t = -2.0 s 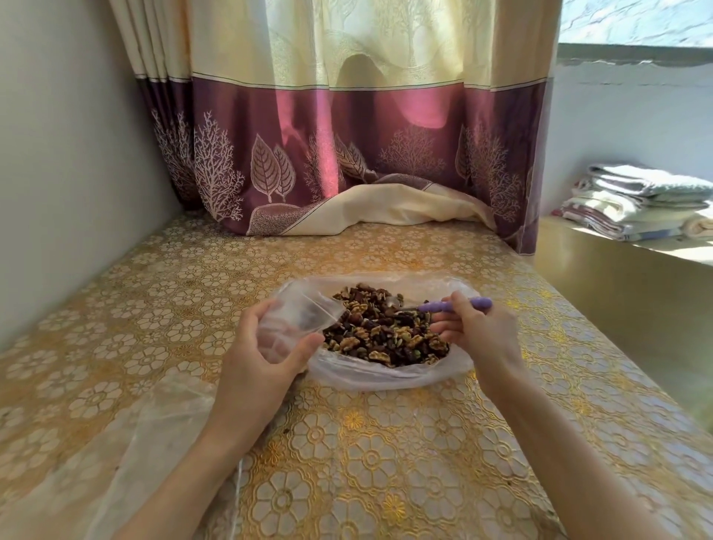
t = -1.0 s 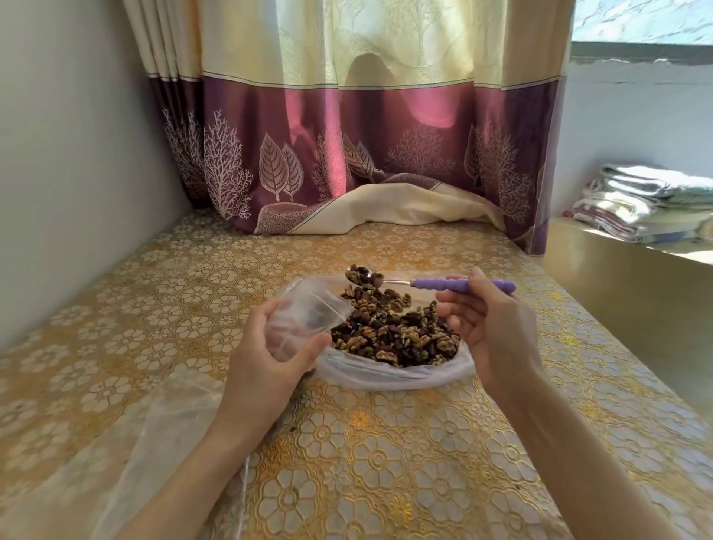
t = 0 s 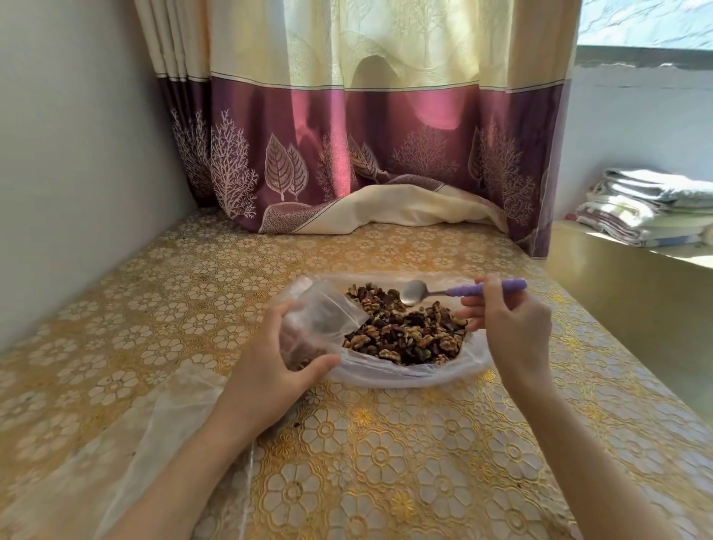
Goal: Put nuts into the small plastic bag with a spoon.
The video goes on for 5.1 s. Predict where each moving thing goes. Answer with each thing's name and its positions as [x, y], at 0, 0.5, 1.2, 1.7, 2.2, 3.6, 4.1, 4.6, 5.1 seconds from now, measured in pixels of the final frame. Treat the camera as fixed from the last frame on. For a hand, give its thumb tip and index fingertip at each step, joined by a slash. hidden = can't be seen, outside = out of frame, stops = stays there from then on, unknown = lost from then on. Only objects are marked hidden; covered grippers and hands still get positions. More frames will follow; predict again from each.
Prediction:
metal spoon with purple handle: [461, 291] [438, 307] [445, 297] [410, 290] [427, 276] [468, 297] [426, 284] [396, 284] [458, 297]
small clear zip bag: [314, 331] [323, 342] [317, 335] [316, 336] [314, 335] [317, 337] [315, 336] [306, 339] [296, 337]
left hand: [342, 364]/[308, 302] [347, 393]/[316, 302] [342, 369]/[312, 300] [342, 365]/[314, 317] [338, 364]/[314, 329] [337, 355]/[310, 317] [338, 356]/[312, 318] [338, 353]/[310, 311] [330, 342]/[287, 296]
right hand: [491, 272]/[461, 291] [457, 290]/[431, 311] [476, 281]/[453, 301] [447, 266]/[420, 295] [464, 265]/[439, 274] [505, 276]/[476, 296] [470, 258]/[438, 287] [437, 271]/[410, 279] [481, 277]/[463, 293]

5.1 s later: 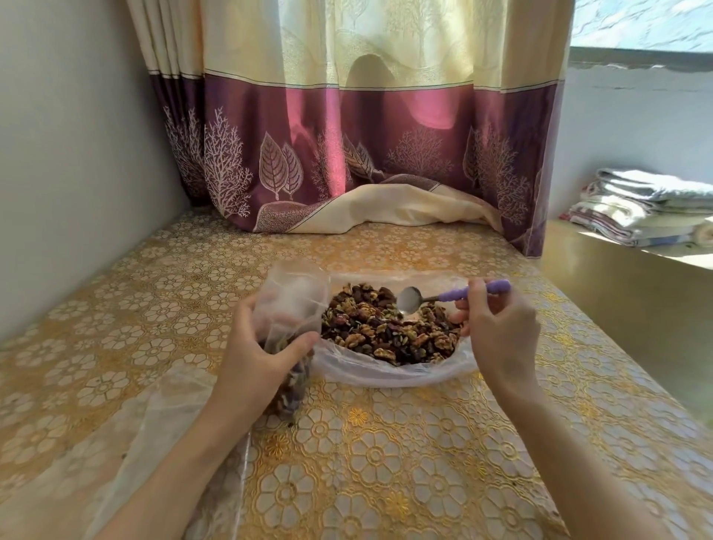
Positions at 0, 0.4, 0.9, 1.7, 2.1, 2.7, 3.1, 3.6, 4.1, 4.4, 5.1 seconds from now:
metal spoon with purple handle: [453, 295] [438, 305] [429, 314] [431, 274] [384, 289] [449, 291] [436, 298] [438, 302] [430, 274] [389, 282] [435, 293]
small clear zip bag: [290, 336] [298, 336] [308, 337] [309, 337] [306, 338] [299, 337] [299, 336] [300, 337] [301, 336] [301, 338] [285, 331]
left hand: [324, 341]/[281, 294] [326, 359]/[292, 302] [331, 372]/[307, 325] [329, 360]/[309, 326] [329, 357]/[307, 323] [320, 345]/[301, 323] [319, 346]/[302, 326] [321, 347]/[301, 323] [322, 346]/[302, 322] [322, 347]/[304, 323] [310, 330]/[295, 318]
right hand: [476, 275]/[458, 291] [467, 282]/[442, 310] [452, 301]/[434, 318] [476, 256]/[442, 280] [421, 275]/[402, 281] [476, 274]/[453, 291] [453, 286]/[428, 299] [464, 289]/[437, 310] [473, 262]/[445, 281] [434, 268]/[410, 284] [457, 280]/[437, 295]

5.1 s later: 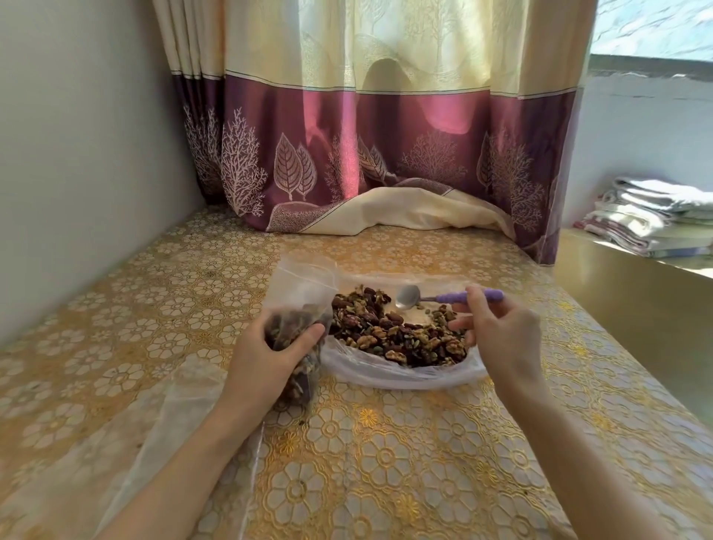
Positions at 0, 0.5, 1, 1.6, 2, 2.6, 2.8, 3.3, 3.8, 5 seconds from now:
metal spoon with purple handle: [449, 297] [419, 308] [434, 303] [407, 275] [397, 282] [494, 289] [491, 294] [500, 301] [501, 297] [495, 300]
left hand: [323, 330]/[308, 317] [325, 334]/[307, 310] [329, 337]/[313, 314] [328, 341]/[314, 317] [333, 345]/[313, 317] [327, 332]/[314, 318] stops
right hand: [471, 285]/[451, 300] [440, 297]/[416, 311] [467, 293]/[444, 306] [457, 262]/[425, 282] [440, 281]/[423, 275] [523, 288]/[511, 284] [507, 287]/[497, 292] [525, 291]/[501, 303] [523, 289]/[507, 297] [522, 288]/[503, 301]

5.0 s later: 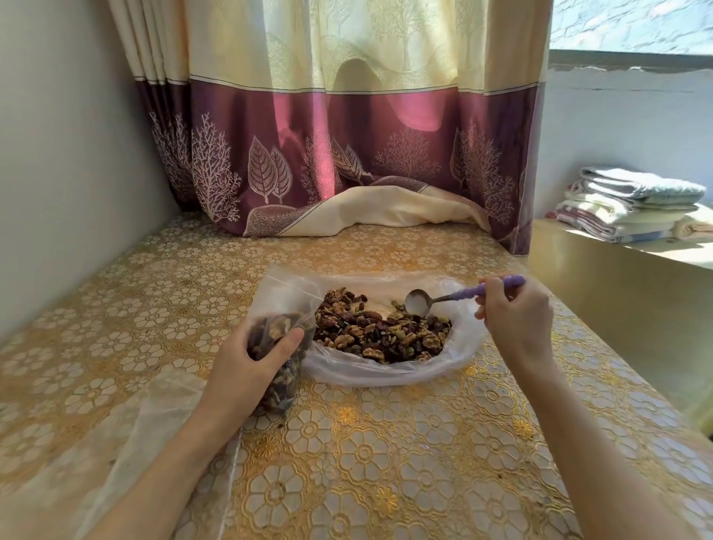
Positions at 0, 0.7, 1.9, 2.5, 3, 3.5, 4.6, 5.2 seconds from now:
metal spoon with purple handle: [466, 293] [443, 307] [372, 285] [452, 293] [460, 297] [468, 297] [457, 302] [434, 267]
small clear zip bag: [280, 338] [282, 339] [293, 346] [275, 337] [278, 333] [287, 334] [283, 330] [311, 352]
left hand: [302, 336]/[293, 325] [304, 339]/[293, 323] [322, 347]/[301, 319] [297, 324]/[288, 306] [302, 330]/[283, 302] [306, 372]/[297, 310] [319, 371]/[303, 329] [337, 379]/[322, 329]
right hand: [491, 279]/[473, 293] [468, 294]/[450, 312] [410, 268]/[395, 273] [481, 274]/[467, 290] [490, 281]/[466, 299] [495, 282]/[480, 294] [492, 287]/[476, 300] [484, 244]/[453, 269]

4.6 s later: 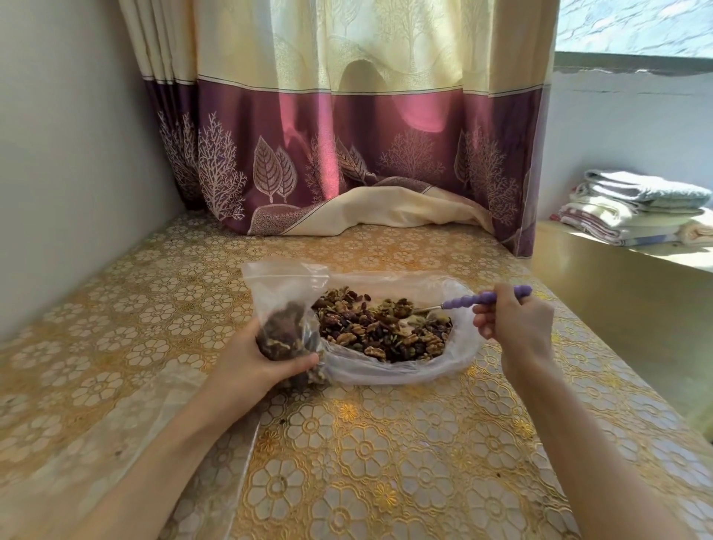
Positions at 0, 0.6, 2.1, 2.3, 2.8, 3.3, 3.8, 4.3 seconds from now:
metal spoon with purple handle: [459, 302] [436, 267] [459, 303] [446, 309] [450, 295] [407, 271] [407, 265] [450, 296]
small clear zip bag: [286, 327] [314, 349] [299, 338] [300, 338] [301, 341] [313, 343] [311, 347] [304, 341]
left hand: [322, 368]/[306, 326] [339, 376]/[324, 326] [313, 365]/[315, 325] [313, 366]/[315, 326] [316, 346]/[319, 324] [329, 348]/[329, 325] [324, 358]/[325, 322] [320, 343]/[312, 314]
right hand: [494, 288]/[478, 301] [486, 245]/[455, 269] [486, 283]/[471, 296] [474, 293]/[459, 309] [486, 281]/[469, 294] [452, 247]/[428, 270] [452, 253]/[430, 258] [477, 276]/[460, 294]

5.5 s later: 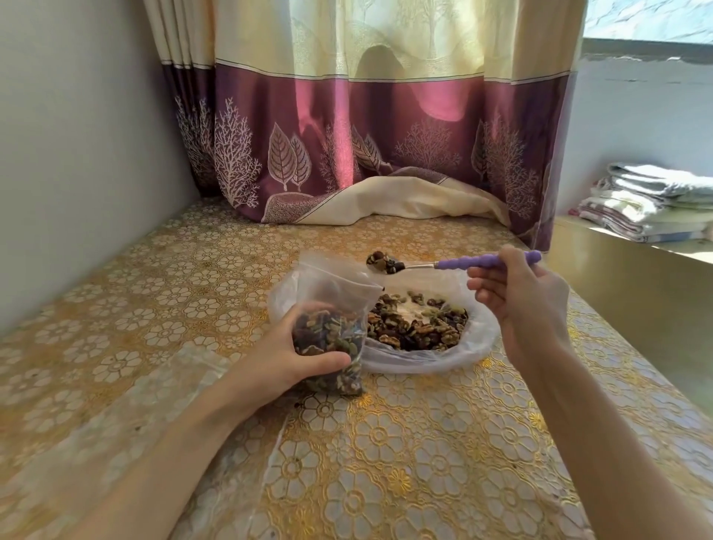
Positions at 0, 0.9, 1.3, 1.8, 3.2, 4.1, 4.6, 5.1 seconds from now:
metal spoon with purple handle: [455, 264] [450, 254] [477, 288] [442, 303] [409, 257] [480, 286] [465, 302] [452, 299]
small clear zip bag: [332, 325] [331, 325] [329, 325] [330, 324] [329, 327] [313, 319] [313, 320] [326, 322]
left hand: [352, 365]/[341, 310] [352, 360]/[337, 314] [348, 358]/[337, 315] [348, 357]/[335, 316] [348, 348]/[339, 318] [336, 338]/[319, 307] [335, 337]/[311, 299] [344, 352]/[329, 302]
right hand: [499, 249]/[476, 264] [493, 247]/[477, 250] [509, 265]/[490, 282] [474, 287]/[455, 304] [456, 241]/[431, 249] [513, 268]/[490, 287] [496, 284]/[480, 299] [483, 283]/[467, 297]

